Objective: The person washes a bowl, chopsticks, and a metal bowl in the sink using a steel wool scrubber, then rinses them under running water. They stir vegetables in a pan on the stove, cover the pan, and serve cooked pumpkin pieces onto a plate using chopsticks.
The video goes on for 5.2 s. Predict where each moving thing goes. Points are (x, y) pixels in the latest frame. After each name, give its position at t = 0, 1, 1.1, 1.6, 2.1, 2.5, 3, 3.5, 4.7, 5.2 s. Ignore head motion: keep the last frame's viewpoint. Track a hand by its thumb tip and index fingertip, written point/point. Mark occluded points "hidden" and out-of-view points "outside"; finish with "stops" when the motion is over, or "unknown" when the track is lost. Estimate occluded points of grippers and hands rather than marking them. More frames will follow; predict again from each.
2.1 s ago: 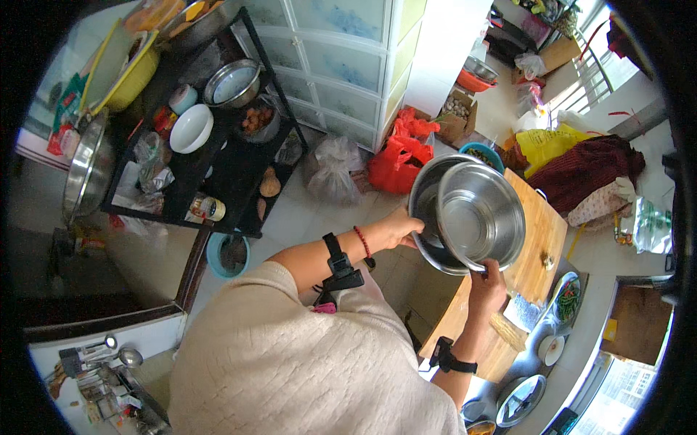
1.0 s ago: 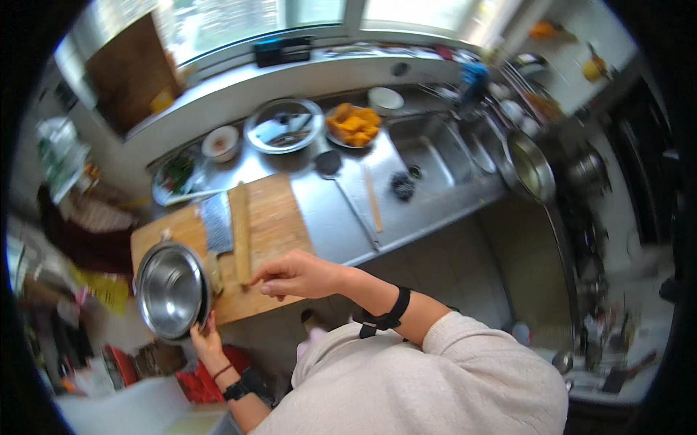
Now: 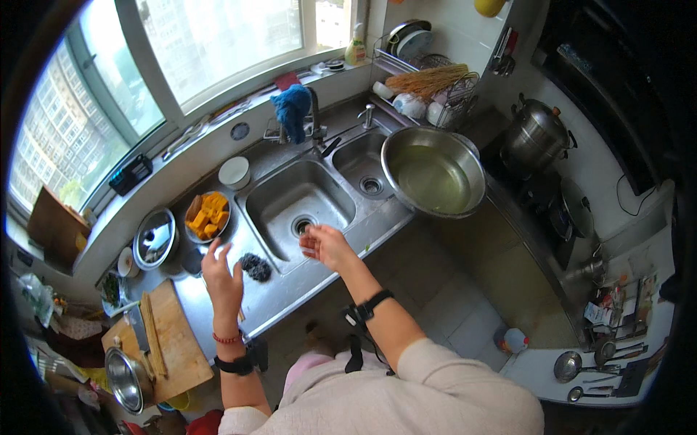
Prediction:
white bowl with red rim: (409, 105) hidden hidden hidden (379, 108) (316, 204) (197, 374) (170, 336) (209, 267) (226, 270)
pair of wooden chopsticks: (229, 281) (229, 281) (229, 281) (229, 281) (229, 281) (229, 281) (229, 281) (234, 287) (238, 228) (205, 261)
left hand: (240, 259)/(234, 243) (390, 125)/(394, 112) (387, 127)/(390, 113) (387, 124)/(387, 105) (377, 123)/(355, 104) (300, 229)/(302, 214) (213, 403)/(202, 382) (175, 366)/(176, 345) (201, 290)/(210, 275) (221, 290)/(220, 281)
right hand: (309, 231)/(304, 230) (516, 202)/(513, 200) (516, 201)/(513, 199) (516, 195)/(514, 194) (511, 160)/(509, 160) (449, 119)/(444, 126) (243, 294)/(237, 293) (240, 299)/(240, 298) (245, 215)/(243, 219) (215, 275)/(213, 268)

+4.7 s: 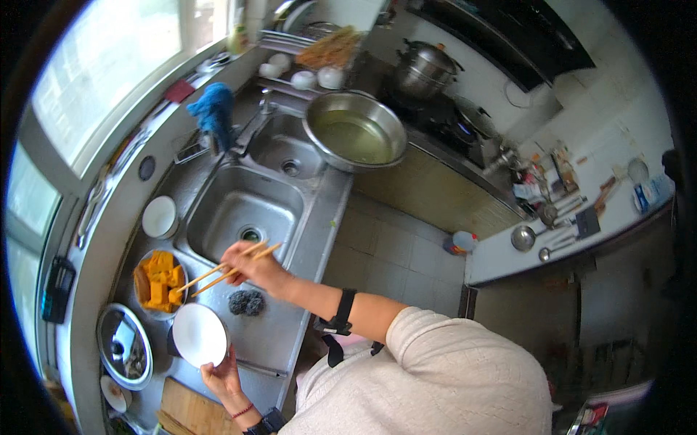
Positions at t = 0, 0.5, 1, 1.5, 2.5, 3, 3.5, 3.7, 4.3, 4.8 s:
white bowl with red rim: (200, 335) (215, 325) (202, 332) stops
pair of wooden chopsticks: (225, 272) (206, 331) (221, 334) (224, 335) stops
glass lid with black handle: (477, 117) (477, 117) (477, 117) (477, 117) (473, 119) (489, 99) (342, 148) (278, 203) (249, 225) (255, 234)
left hand: (211, 364)/(204, 342) (225, 348)/(214, 341) (208, 363)/(212, 358) (213, 375)/(208, 374) (423, 177)/(418, 175) (384, 218)/(379, 214) (340, 255)/(331, 249) (361, 241)/(344, 223) (326, 245)/(309, 239) (286, 264)/(271, 254)
right hand: (227, 253)/(223, 259) (225, 337)/(219, 332) (235, 346)/(228, 337) (298, 309)/(284, 302) (485, 117)/(479, 116) (510, 100)/(506, 100) (389, 97)/(375, 99) (289, 153)/(285, 159) (250, 195)/(247, 199) (265, 219)/(266, 223)

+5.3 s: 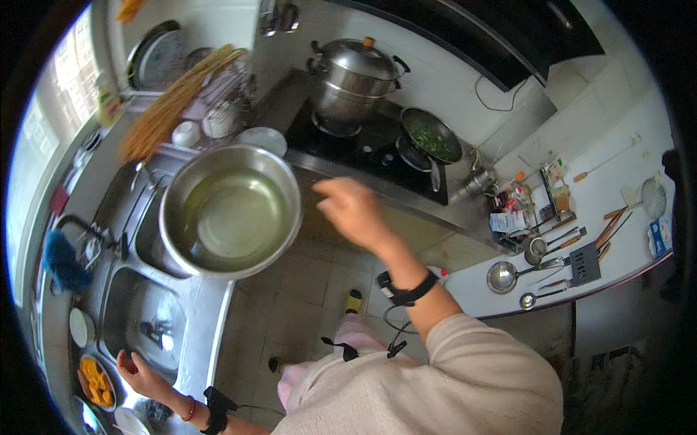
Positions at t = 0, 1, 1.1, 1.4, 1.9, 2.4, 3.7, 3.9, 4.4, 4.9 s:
long metal spatula: outside outside outside outside outside (368, 143) (453, 148) (444, 149) (458, 138) (469, 136)
chopped green vegetables: (428, 140) (428, 140) (428, 140) (428, 140) (428, 140) (428, 140) (417, 147) (412, 145) (427, 141) (432, 129)
left hand: (133, 353)/(124, 349) (189, 416)/(183, 418) outside outside outside (338, 244)/(342, 230) (424, 178)/(419, 182) stops
right hand: (329, 206)/(325, 192) (413, 187)/(409, 182) (393, 196)/(389, 190) (380, 224)/(374, 214) (342, 254)/(334, 244) (341, 230)/(330, 223) (470, 155)/(467, 156) (458, 161)/(455, 159) (476, 156)/(471, 147) (492, 146)/(484, 142)

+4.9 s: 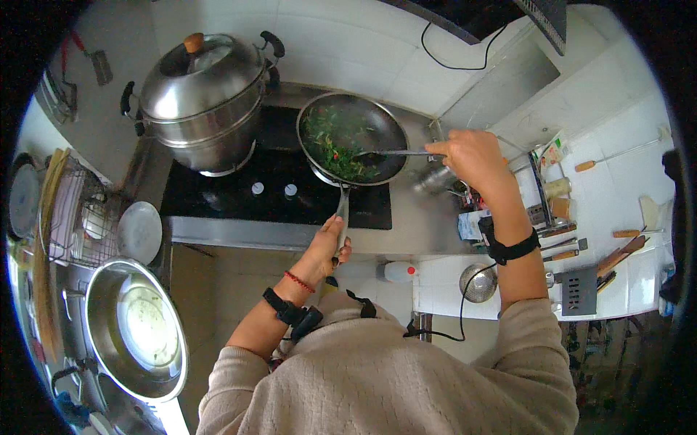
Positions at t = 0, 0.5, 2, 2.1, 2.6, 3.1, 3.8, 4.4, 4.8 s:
long metal spatula: (396, 152) (378, 160) (316, 100) (317, 113) (402, 150) (359, 176) (391, 161) (415, 112) (388, 122)
chopped green vegetables: (335, 144) (334, 137) (347, 141) (350, 141) (353, 143) (348, 140) (351, 140) (347, 142) (343, 139)
left hand: (338, 219)/(342, 220) (341, 219)/(341, 216) (333, 216)/(332, 213) (333, 215)/(332, 213) (336, 214)/(337, 212) (345, 216)/(347, 213) (335, 215)/(334, 212) (327, 219)/(326, 215) (326, 219)/(323, 217)
right hand: (446, 157)/(431, 149) (402, 183)/(401, 179) (337, 75)/(327, 78) (331, 80)/(320, 88) (452, 175)/(439, 156) (387, 200)/(387, 196) (431, 175)/(419, 162) (444, 106)/(451, 110) (425, 132)/(423, 129)

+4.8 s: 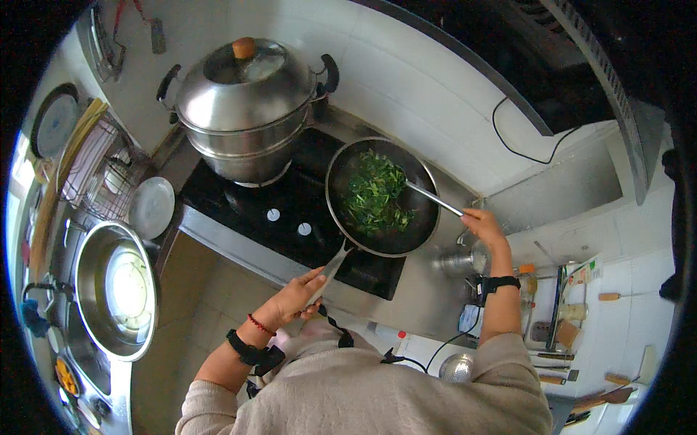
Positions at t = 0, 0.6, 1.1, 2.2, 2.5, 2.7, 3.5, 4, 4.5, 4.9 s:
long metal spatula: (427, 195) (437, 165) (423, 186) (397, 207) (380, 228) (396, 220) (426, 221) (415, 216) (396, 198) (434, 227)
chopped green vegetables: (377, 195) (379, 204) (377, 212) (377, 202) (380, 204) (382, 203) (380, 207) stops
right hand: (462, 217)/(462, 211) (471, 165)/(481, 173) (473, 203)/(466, 182) (410, 251)/(416, 232) (392, 262)/(398, 240) (413, 253)/(418, 234) (437, 253)/(444, 234) (432, 251)/(437, 233) (407, 225)/(413, 213) (450, 263)/(457, 248)

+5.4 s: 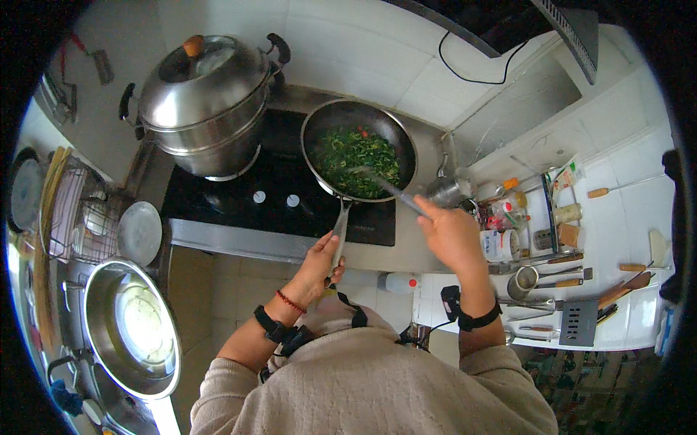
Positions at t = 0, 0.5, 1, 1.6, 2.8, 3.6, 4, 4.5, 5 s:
glass lid with black handle: hidden hidden hidden (135, 395) (135, 395) (138, 396) (131, 426) (184, 360) (363, 156)
long metal spatula: (390, 188) (399, 199) (424, 192) (294, 296) outside outside outside hidden hidden
left hand: (336, 237)/(335, 233) (339, 237)/(338, 234) (341, 238)/(343, 235) (287, 306)/(287, 296) outside outside outside outside (195, 420)/(197, 423)
right hand: (421, 220)/(419, 201) (429, 222)/(427, 204) (450, 212)/(448, 195) (447, 224)/(444, 228) outside (141, 401)/(134, 387) (125, 424)/(118, 413) (244, 399)/(236, 360) (393, 162)/(409, 148)

